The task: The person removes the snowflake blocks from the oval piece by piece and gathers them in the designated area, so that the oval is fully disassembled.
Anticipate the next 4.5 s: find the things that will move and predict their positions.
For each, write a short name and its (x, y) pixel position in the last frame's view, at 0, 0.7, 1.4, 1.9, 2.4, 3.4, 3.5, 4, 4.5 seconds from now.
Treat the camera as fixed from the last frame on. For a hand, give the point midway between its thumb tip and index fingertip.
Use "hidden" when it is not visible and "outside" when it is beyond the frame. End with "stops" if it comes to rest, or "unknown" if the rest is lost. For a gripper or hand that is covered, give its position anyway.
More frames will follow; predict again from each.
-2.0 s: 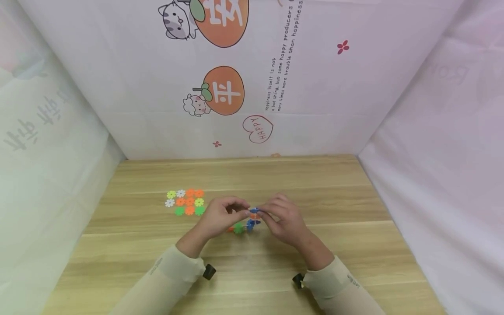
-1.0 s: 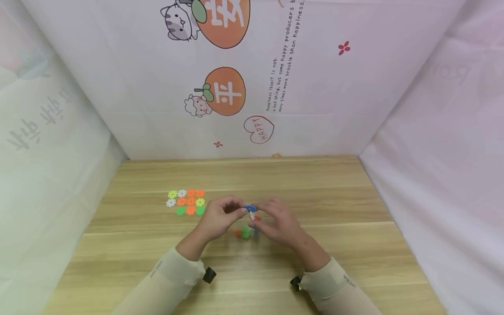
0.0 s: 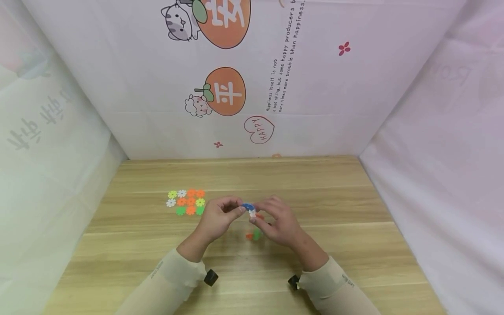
blue snowflake block: (247, 207) (220, 190) (207, 192) (200, 193) (193, 197) (181, 204) (180, 205) (172, 209) (170, 210)
white snowflake block: (252, 214) (261, 212) stops
left hand: (250, 209) (222, 193) (209, 195) (200, 196) (193, 199) (180, 204) (179, 205) (172, 209) (170, 212)
right hand: (255, 215) (265, 215) stops

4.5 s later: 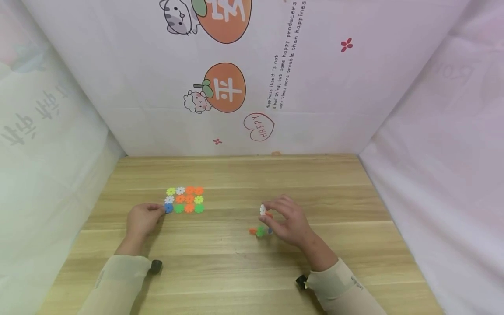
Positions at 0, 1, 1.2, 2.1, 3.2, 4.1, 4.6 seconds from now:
chain of interlocked snowflake blocks: (265, 229) (265, 229) (265, 229) (265, 228) (270, 219) (266, 219) (265, 220)
white snowflake block: (262, 210) (262, 210) (262, 210) (263, 209) (255, 210) (250, 211) (248, 210)
orange snowflake block: (269, 214) (268, 214) (269, 214) (269, 212) (263, 212) (259, 214) (255, 212)
left hand: (168, 209) (168, 210) (168, 210) (195, 203) (242, 210) (253, 215) (249, 213)
right hand: (266, 213) (265, 212) (265, 212) (266, 211) (257, 211) (253, 213) (257, 214)

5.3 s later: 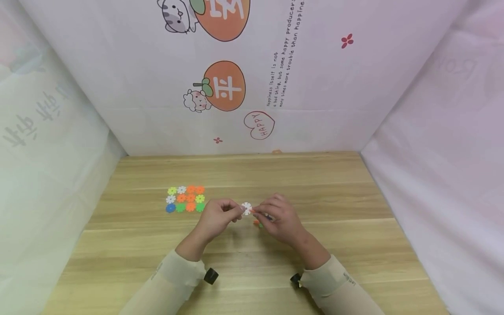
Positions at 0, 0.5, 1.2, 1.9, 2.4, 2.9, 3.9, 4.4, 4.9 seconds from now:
white snowflake block: (247, 208) (245, 209) (220, 195) (206, 204) (200, 213) stops
orange snowflake block: (255, 210) (254, 211) (265, 208) (265, 209) (264, 209) (265, 209) (263, 210) (262, 208) (257, 209)
left hand: (248, 212) (246, 212) (221, 198) (207, 205) (200, 212) (200, 216) (199, 215) (203, 211) (229, 209)
right hand: (257, 213) (258, 214) (270, 210) (271, 211) (270, 211) (271, 211) (269, 211) (268, 211) (264, 211)

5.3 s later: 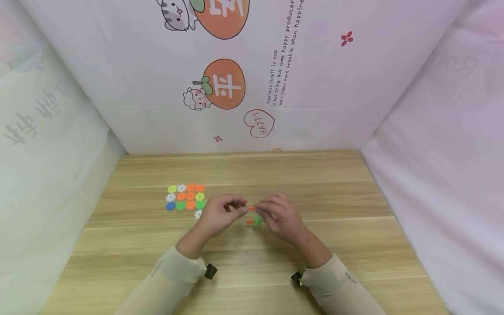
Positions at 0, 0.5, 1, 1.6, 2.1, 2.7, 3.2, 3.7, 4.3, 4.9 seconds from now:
chain of interlocked snowflake blocks: (258, 220) (257, 220) (260, 214) (260, 212) (261, 212) (270, 209) stops
orange snowflake block: (253, 207) (251, 207) (247, 205) (245, 205) (245, 206) (212, 196) (203, 197) (194, 203) (190, 211) (191, 214)
left hand: (252, 208) (254, 209) (250, 206) (248, 206) (244, 205) (214, 198) (203, 200) (195, 204) (190, 211) (191, 214)

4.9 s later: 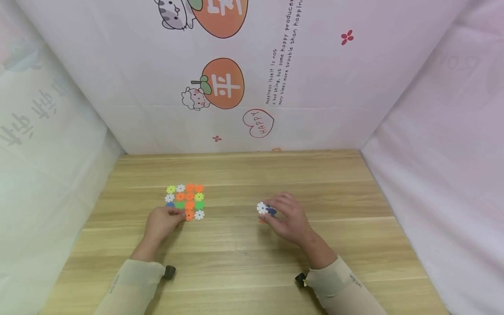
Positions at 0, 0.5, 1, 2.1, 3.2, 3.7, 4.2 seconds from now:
chain of interlocked snowflake blocks: (269, 212) (268, 212) (267, 213) (266, 212) (260, 214) (259, 215) (255, 213)
white snowflake block: (262, 208) (261, 209) (260, 209) (259, 208) (253, 212) (251, 213) (247, 210)
left hand: (190, 215) (189, 215) (189, 215) (209, 206) (248, 211) (253, 213) (248, 212)
right hand: (265, 211) (265, 211) (264, 211) (263, 211) (256, 214) stops

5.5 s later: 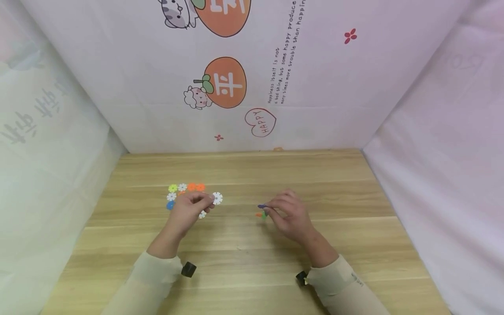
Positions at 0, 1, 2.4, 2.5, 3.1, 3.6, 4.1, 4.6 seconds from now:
white snowflake block: (217, 199) (200, 205) (180, 213) (180, 213) (181, 214) (181, 214) (181, 215) hidden
left hand: (219, 201) (202, 204) (182, 212) (181, 213) (182, 213) (181, 213) (184, 210) (203, 202)

